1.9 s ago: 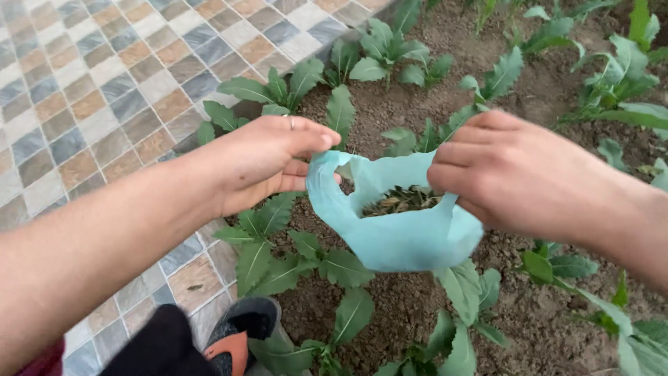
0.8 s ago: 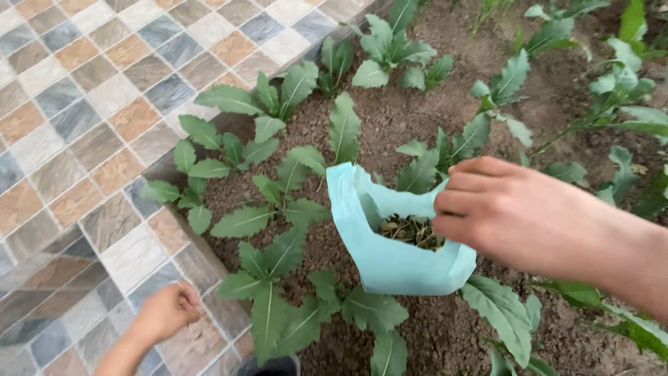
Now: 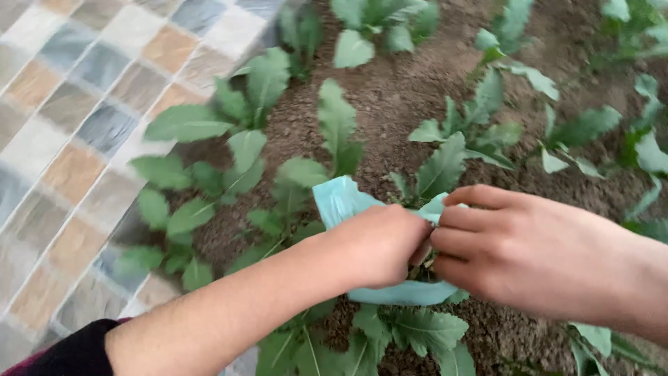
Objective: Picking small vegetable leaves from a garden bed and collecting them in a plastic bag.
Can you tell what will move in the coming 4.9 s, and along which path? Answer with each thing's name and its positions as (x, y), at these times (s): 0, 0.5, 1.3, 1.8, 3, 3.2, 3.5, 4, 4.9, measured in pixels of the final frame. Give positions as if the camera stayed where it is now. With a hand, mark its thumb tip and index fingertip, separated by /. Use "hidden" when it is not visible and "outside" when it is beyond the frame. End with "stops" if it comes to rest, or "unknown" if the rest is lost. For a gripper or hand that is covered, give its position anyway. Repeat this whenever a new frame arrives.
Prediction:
light blue plastic bag with leaves: (402, 249) (422, 227) (502, 132) (549, 158) (486, 191) stops
left hand: (395, 253)/(403, 262) (441, 256)/(415, 256) (512, 119)/(439, 119) (527, 65)/(528, 51) (298, 342)/(295, 350) (279, 359)/(294, 359) (261, 365)/(274, 370) (263, 362)/(275, 367) (311, 263)/(306, 275)
right hand: (458, 262)/(469, 268) (512, 253)/(530, 266) (667, 153)/outside outside/(659, 164) (337, 316)/(331, 312) (331, 327)/(323, 322) (302, 343)/(310, 328) (301, 352)/(307, 347) (326, 250)/(313, 264)

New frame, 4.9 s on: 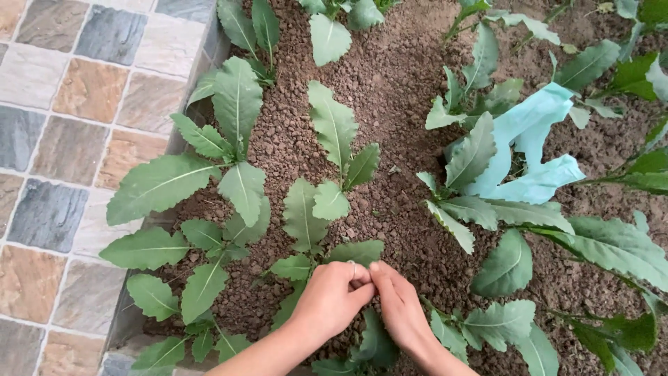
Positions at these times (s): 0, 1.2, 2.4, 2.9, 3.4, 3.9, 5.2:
handful of small leaves and sprigs: hidden (391, 246) (387, 192) (375, 233) (361, 228) (366, 236) hidden
left hand: (369, 288)/(370, 303) (391, 259)/(397, 253) (332, 217)/(326, 203) (326, 209)/(325, 214) (359, 226)/(358, 246) (361, 285)/(359, 283) (358, 230)/(353, 228)
right hand: (376, 267)/(367, 286) (409, 221)/(392, 231) (390, 188)/(386, 175) (374, 232)/(378, 226) (365, 230)/(358, 218) (367, 229)/(354, 222) (353, 251)/(346, 249)

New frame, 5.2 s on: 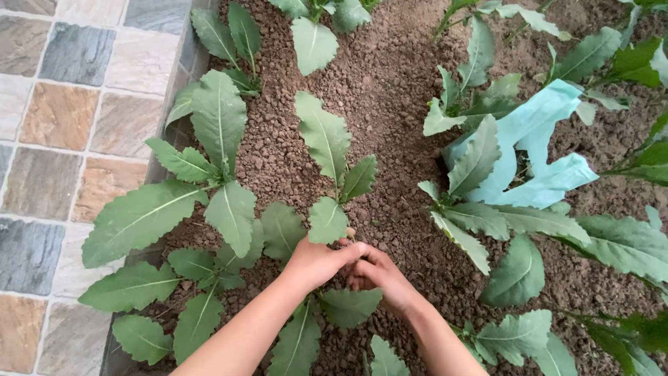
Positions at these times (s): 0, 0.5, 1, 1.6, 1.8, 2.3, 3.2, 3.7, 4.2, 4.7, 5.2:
handful of small leaves and sprigs: hidden hidden hidden (386, 257) (368, 277) (365, 273) (386, 271) (373, 276) (361, 280) (366, 277) (371, 273)
left hand: (358, 248)/(353, 246) (366, 268)/(372, 264) (323, 298)/(331, 292) (319, 285)/(321, 263) (318, 281)/(319, 264) (319, 269)/(323, 268) (339, 262)/(341, 250) (361, 263)/(356, 262) (311, 313)/(312, 293) (310, 302)/(300, 297) (312, 300)/(303, 295)
right hand: (354, 270)/(347, 267) (376, 244)/(367, 246) (386, 224)/(395, 221) (383, 245)/(385, 246) (363, 268)/(356, 255) (364, 256)/(353, 255) (386, 239)/(382, 259) (370, 250)/(368, 255) (355, 263)/(344, 256) (317, 281)/(323, 269) (366, 274)/(367, 266)

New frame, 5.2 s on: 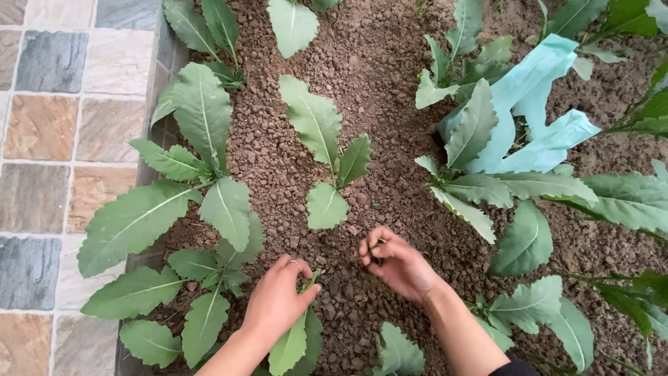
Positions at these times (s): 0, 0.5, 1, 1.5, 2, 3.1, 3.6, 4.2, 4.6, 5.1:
handful of small leaves and sprigs: (376, 254) (398, 230) (374, 246) (386, 277) (383, 262) hidden (391, 258) (382, 251) (366, 248) hidden
left hand: (320, 287)/(309, 283) (321, 285)/(311, 280) (323, 290)/(317, 274) (339, 276)/(338, 254) (337, 270)/(337, 258) (326, 274)/(322, 261) (317, 249)/(330, 241) (327, 253)/(323, 250) (358, 247)/(354, 242) (351, 220)/(354, 222)
right hand: (371, 255)/(371, 247) (372, 230)/(374, 224) (355, 247)/(359, 245) (377, 262)/(370, 256) (362, 264)/(361, 260) (348, 260)/(350, 253) (392, 253)/(387, 252) (382, 231)/(370, 237) (359, 213)/(347, 229) (441, 147)/(443, 179)

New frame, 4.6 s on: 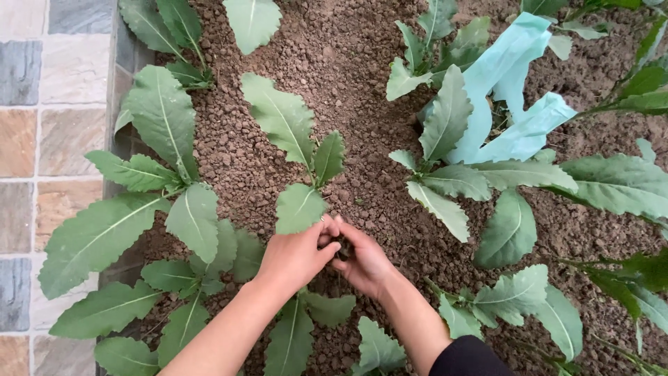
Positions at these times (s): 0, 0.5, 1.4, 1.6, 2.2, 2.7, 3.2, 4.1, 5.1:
light blue plastic bag with leaves: (499, 97) (499, 97) (503, 101) (512, 106) (507, 105) (499, 102) stops
left hand: (335, 247)/(331, 242) (328, 219)/(332, 221) (295, 303)/(297, 271) (295, 298)/(302, 268) (317, 307)/(301, 261) (279, 281)/(290, 263) (276, 265)/(286, 255) (241, 268)/(249, 257) (249, 288)/(260, 278)
right hand: (335, 212)/(324, 228) (403, 142)/(406, 176) (505, 103)/(498, 118) (532, 102)/(537, 116) (516, 103)/(511, 103) (338, 274)/(319, 283) (312, 286)/(307, 278) (299, 291)/(301, 289) (334, 249)/(316, 251)

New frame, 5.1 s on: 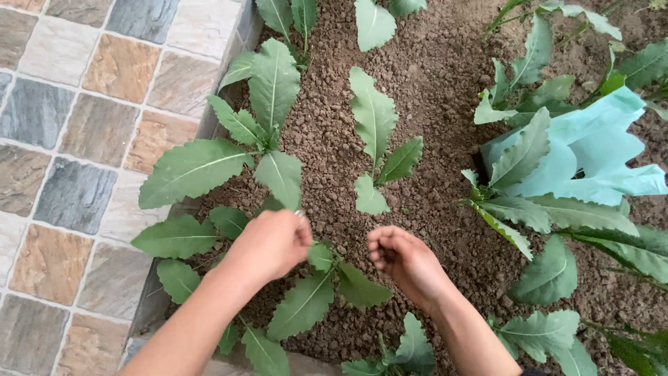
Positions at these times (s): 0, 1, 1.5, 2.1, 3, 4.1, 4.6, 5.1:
small bunch of green sprigs: (386, 254) hidden hidden (327, 291) hidden hidden hidden (395, 273)
left hand: (303, 252)/(312, 247) (327, 280)/(336, 255) (315, 252)/(326, 244) (318, 253)/(327, 244) (316, 249)/(328, 244) (323, 235)/(326, 243) (324, 239)/(325, 242) (316, 250)/(329, 244)
right hand: (383, 241)/(366, 238) (374, 306)/(375, 289) (377, 304)/(376, 296) (317, 303)/(313, 299) (346, 283)/(350, 269) (349, 277)/(347, 264) (345, 272)/(349, 267) (402, 274)/(393, 270)

